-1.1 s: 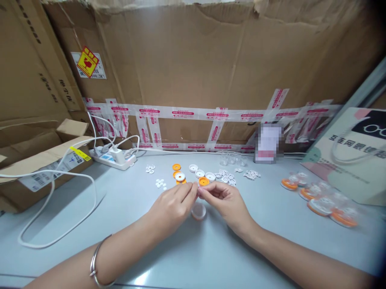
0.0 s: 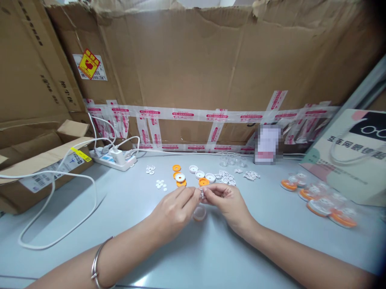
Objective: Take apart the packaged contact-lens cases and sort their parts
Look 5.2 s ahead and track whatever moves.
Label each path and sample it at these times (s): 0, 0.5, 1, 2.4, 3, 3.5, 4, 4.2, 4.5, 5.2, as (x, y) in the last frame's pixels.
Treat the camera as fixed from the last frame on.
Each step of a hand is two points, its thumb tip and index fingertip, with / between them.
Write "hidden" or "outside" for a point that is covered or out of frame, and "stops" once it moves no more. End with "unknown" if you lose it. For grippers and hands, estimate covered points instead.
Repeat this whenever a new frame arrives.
white round case cap: (200, 213) (200, 213) (200, 213) (200, 213) (199, 210) (206, 191) stops
white lens holder stem: (200, 194) (202, 196) (197, 191) (252, 179) (255, 184) stops
white lens basket cover: (202, 194) (204, 196) (210, 181) hidden hidden hidden hidden hidden hidden hidden
small white gear: hidden hidden hidden hidden hidden (195, 210) (193, 209) (194, 210) (194, 210) (165, 186)
left hand: (197, 201)/(202, 195) (200, 201)/(207, 192) (195, 196)/(204, 186) (197, 201)/(202, 189) (202, 225)/(197, 206) (196, 220)/(198, 208) (197, 221)/(199, 207) (198, 216)/(197, 206) (195, 211)/(195, 212) (168, 187)/(170, 191)
right hand: (201, 191)/(201, 192) (201, 191)/(205, 194) (211, 182)/(212, 184) (250, 177)/(251, 175) (197, 226)/(201, 208) (208, 199)/(205, 193) (205, 199)/(207, 187) (200, 216)/(202, 204) (197, 218)/(200, 213) (200, 219)/(199, 213)

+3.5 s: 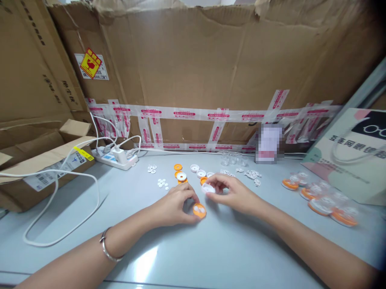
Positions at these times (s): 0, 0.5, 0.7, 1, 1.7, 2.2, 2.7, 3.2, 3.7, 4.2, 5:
orange round gear lid: (200, 211) (198, 210) (199, 210) (197, 212) (197, 210) (197, 210) (194, 213) (195, 215) (198, 222) stops
small white gear: (197, 209) (195, 208) (196, 208) (196, 209) (167, 185) hidden hidden hidden hidden hidden hidden
left hand: (198, 219)/(200, 206) (199, 219)/(200, 206) (200, 214)/(199, 205) (197, 210)/(197, 210) (170, 186)/(171, 189) (179, 190)/(180, 191) (196, 210)/(195, 211) (196, 211)/(196, 213) (197, 216)/(197, 216) (196, 215)/(190, 219) (195, 213)/(188, 217)
right hand: (210, 198)/(207, 191) (207, 197)/(209, 186) (202, 214)/(204, 202) (199, 216)/(202, 211) (202, 217)/(201, 211) (197, 219)/(200, 209) (194, 218)/(197, 210) (199, 213)/(198, 213) (207, 220)/(208, 221) (209, 220)/(209, 220) (206, 218)/(201, 219)

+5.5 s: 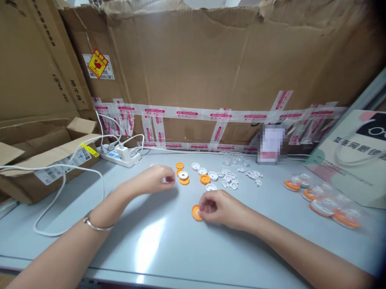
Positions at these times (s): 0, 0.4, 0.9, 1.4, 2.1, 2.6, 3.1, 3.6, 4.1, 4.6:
orange round gear lid: (197, 213) (198, 214) (197, 215) (194, 209) (197, 191) (195, 188) (188, 177) (175, 171) stops
left hand: (172, 184)/(173, 187) (144, 181)/(142, 185) (187, 216)/(187, 201) (195, 218)/(197, 209) (198, 196)/(198, 191) (195, 185)/(195, 185) (187, 177)/(188, 177) (172, 172)/(174, 175) (195, 199)/(197, 192) (176, 192)/(180, 198)
right hand: (203, 216)/(202, 215) (206, 217)/(203, 216) (204, 217)/(203, 217) (200, 219)/(201, 214) (199, 199)/(201, 197) (201, 188)/(194, 188) (204, 188)/(203, 187) (210, 194)/(207, 197) (209, 193)/(204, 195) (188, 193)/(184, 197)

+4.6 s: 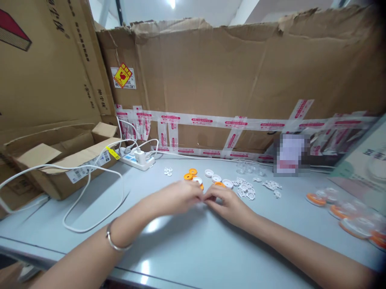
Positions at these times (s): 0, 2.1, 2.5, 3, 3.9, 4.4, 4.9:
orange round case cap: (315, 200) (302, 199) (250, 196) (223, 205) (219, 207) (221, 207) (222, 203)
clear plastic case cup: (320, 193) (309, 193) (254, 189) (229, 197) (235, 199) (233, 165) hidden
white lens holder stem: hidden hidden (249, 189) (225, 197) (224, 202) (222, 201) (221, 195)
left hand: (196, 198)/(199, 204) (174, 163)/(174, 164) (213, 191)/(215, 184) (231, 212)/(229, 203) (228, 219)/(225, 214) (226, 218)/(228, 208) (226, 207)/(231, 204)
right hand: (207, 200)/(203, 204) (303, 193)/(300, 185) (247, 189)/(247, 179) (219, 199)/(223, 194) (227, 209)/(223, 193) (231, 166)/(229, 161) (226, 171)/(222, 173)

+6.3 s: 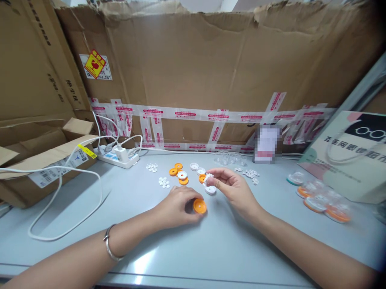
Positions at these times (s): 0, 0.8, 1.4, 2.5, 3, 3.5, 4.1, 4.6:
white lens holder stem: (208, 179) (198, 176) (199, 184) (198, 186) (190, 178) (187, 175) (198, 181) (199, 182)
white lens basket cover: (209, 177) (200, 175) (200, 184) (203, 188) (207, 179) (226, 176) hidden hidden
white lens basket cover: hidden hidden hidden (197, 185) (189, 178) (187, 175) (199, 181) (200, 183)
left hand: (202, 214)/(205, 206) (195, 182)/(200, 173) (193, 188)/(201, 181) (197, 190)/(203, 182) (192, 180)/(195, 178) (188, 177)/(193, 167) (196, 184)/(198, 182) (197, 185)/(202, 178)
right hand: (208, 178)/(208, 174) (202, 180)/(199, 175) (202, 183)/(195, 176) (203, 184)/(201, 184) (208, 175)/(206, 175) (224, 172)/(225, 172) (199, 184)/(195, 184) (204, 179)/(196, 177)

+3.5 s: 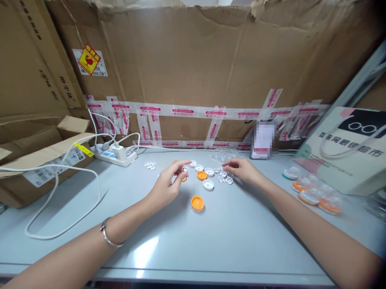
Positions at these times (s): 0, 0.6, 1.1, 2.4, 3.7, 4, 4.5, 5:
white lens holder stem: (185, 171) (196, 176) (196, 177) (197, 182) (200, 177) (236, 151) (251, 172) (250, 175)
white lens basket cover: (185, 171) (197, 176) (198, 178) (198, 182) (199, 185) (194, 176) hidden hidden
left hand: (186, 173)/(191, 163) (194, 180)/(196, 178) (195, 180)/(200, 174) (194, 182)/(198, 184) (198, 180)/(194, 169) (192, 174)/(194, 178) (190, 179)/(197, 183) (196, 213)/(196, 199)
right hand: (222, 168)/(222, 168) (197, 180)/(194, 180) (202, 174)/(194, 173) (198, 177)/(198, 182) (201, 181)/(197, 179) (236, 151)/(236, 149) (248, 170)/(251, 170) (202, 201)/(202, 192)

